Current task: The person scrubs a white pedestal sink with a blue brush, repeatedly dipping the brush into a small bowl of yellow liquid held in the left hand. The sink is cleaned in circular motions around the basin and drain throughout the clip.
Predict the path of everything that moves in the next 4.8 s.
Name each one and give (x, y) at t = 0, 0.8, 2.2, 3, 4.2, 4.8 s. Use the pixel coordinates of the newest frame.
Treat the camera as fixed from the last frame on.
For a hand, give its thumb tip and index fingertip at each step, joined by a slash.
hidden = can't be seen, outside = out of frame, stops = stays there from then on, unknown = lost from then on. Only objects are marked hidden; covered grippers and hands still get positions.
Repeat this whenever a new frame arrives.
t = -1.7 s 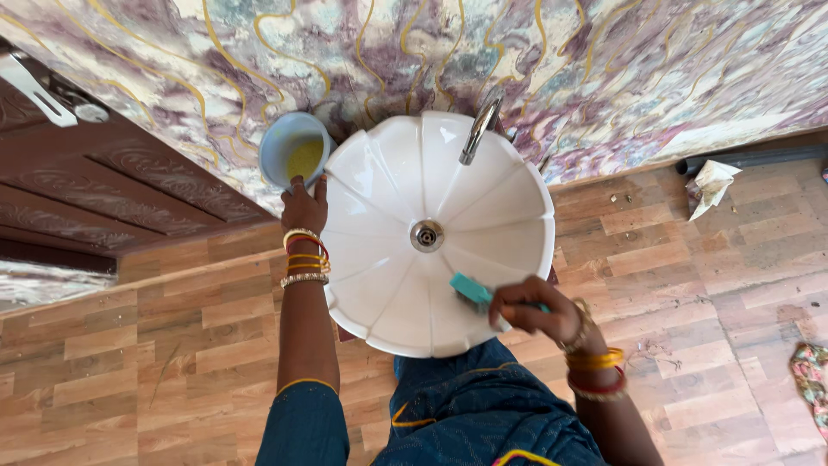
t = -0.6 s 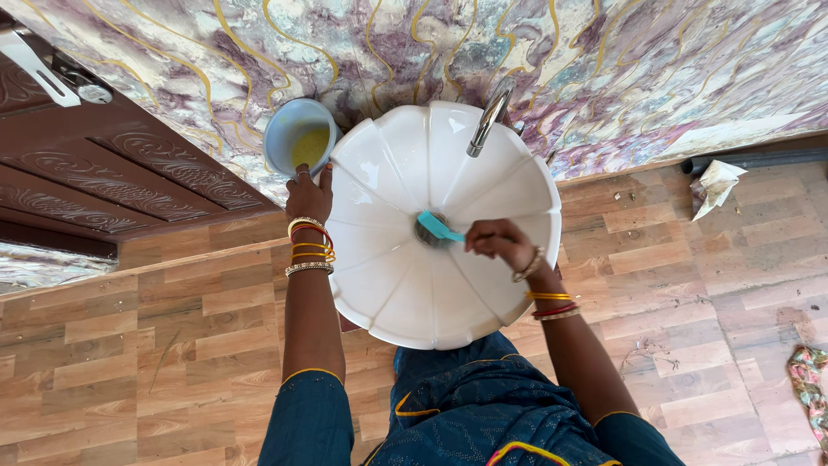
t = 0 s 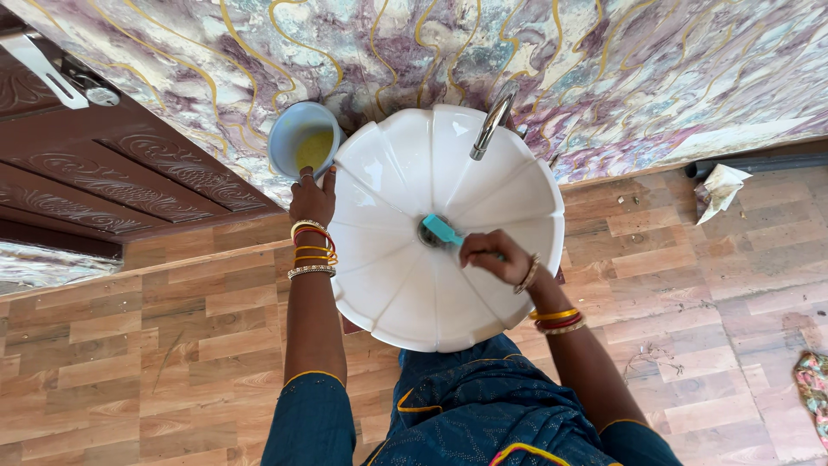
teal scrub brush: (453, 237) (459, 219) (426, 166) (434, 238) (429, 239) (373, 216)
small light blue plastic bowl: (304, 141) (303, 141) (305, 142) (301, 136) (301, 137) (202, 154)
left hand: (332, 168)/(306, 168) (332, 170)/(304, 165) (328, 170)/(300, 163) (329, 167)/(302, 161) (328, 166)/(303, 162) (241, 181)/(216, 181)
right hand: (482, 253)/(476, 259) (463, 282)/(464, 284) (437, 217)/(433, 218) (434, 290)/(433, 293) (421, 288)/(428, 294) (327, 343)/(334, 331)

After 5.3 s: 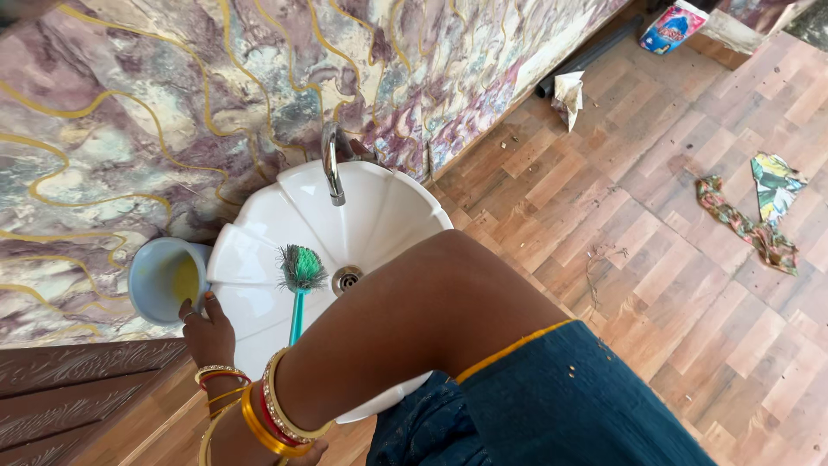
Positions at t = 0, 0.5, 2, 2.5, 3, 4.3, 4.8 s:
teal scrub brush: (300, 293) (334, 294) (367, 276) (371, 255) (385, 248) (401, 254) (376, 275)
small light blue plastic bowl: (169, 281) (225, 240) stops
left hand: (210, 293)/(187, 300) (252, 262)/(231, 265) (266, 259)/(243, 260) stops
right hand: outside/(296, 453) (322, 454)/(317, 443) (387, 348)/(379, 336) (384, 333)/(383, 327) (393, 326)/(381, 301) (421, 322)/(416, 314) (409, 337)/(401, 329)

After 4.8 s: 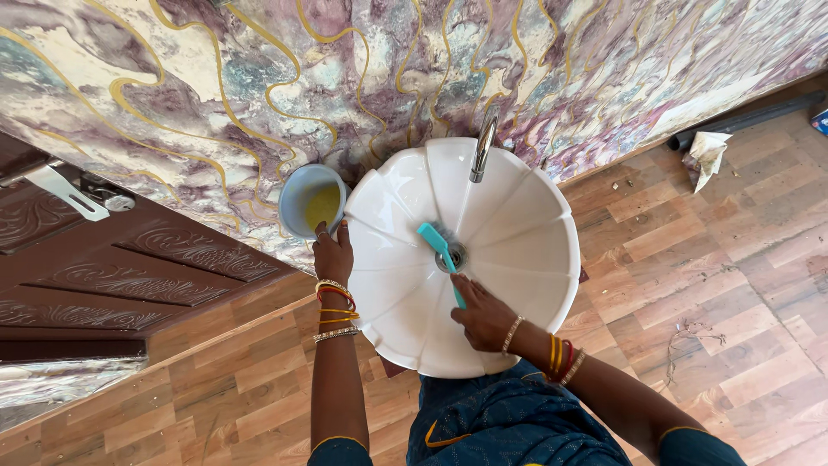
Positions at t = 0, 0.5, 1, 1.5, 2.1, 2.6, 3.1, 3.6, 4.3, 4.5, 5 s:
teal scrub brush: (444, 250) (434, 226) (398, 238) (392, 235) (387, 282) (429, 318) (443, 280) (452, 271) (512, 316) (465, 270) (561, 241)
right hand: (470, 312)/(463, 304) (447, 296)/(441, 280) (431, 310)/(419, 299) (408, 316)/(402, 300) (422, 352)/(416, 340) (436, 382)/(434, 357) (407, 346)/(432, 330) (430, 315)/(447, 297) (518, 350)/(508, 339) (484, 313)/(478, 296) (572, 254)/(567, 246)

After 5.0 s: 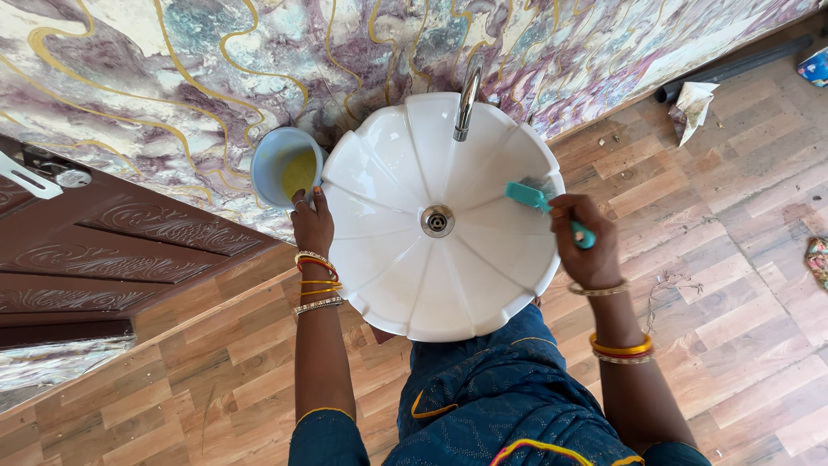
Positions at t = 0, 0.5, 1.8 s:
teal scrub brush: (543, 205) (517, 177) (446, 233)
right hand: (554, 217)/(550, 209) (544, 174)/(537, 167) (466, 287)/(459, 270)

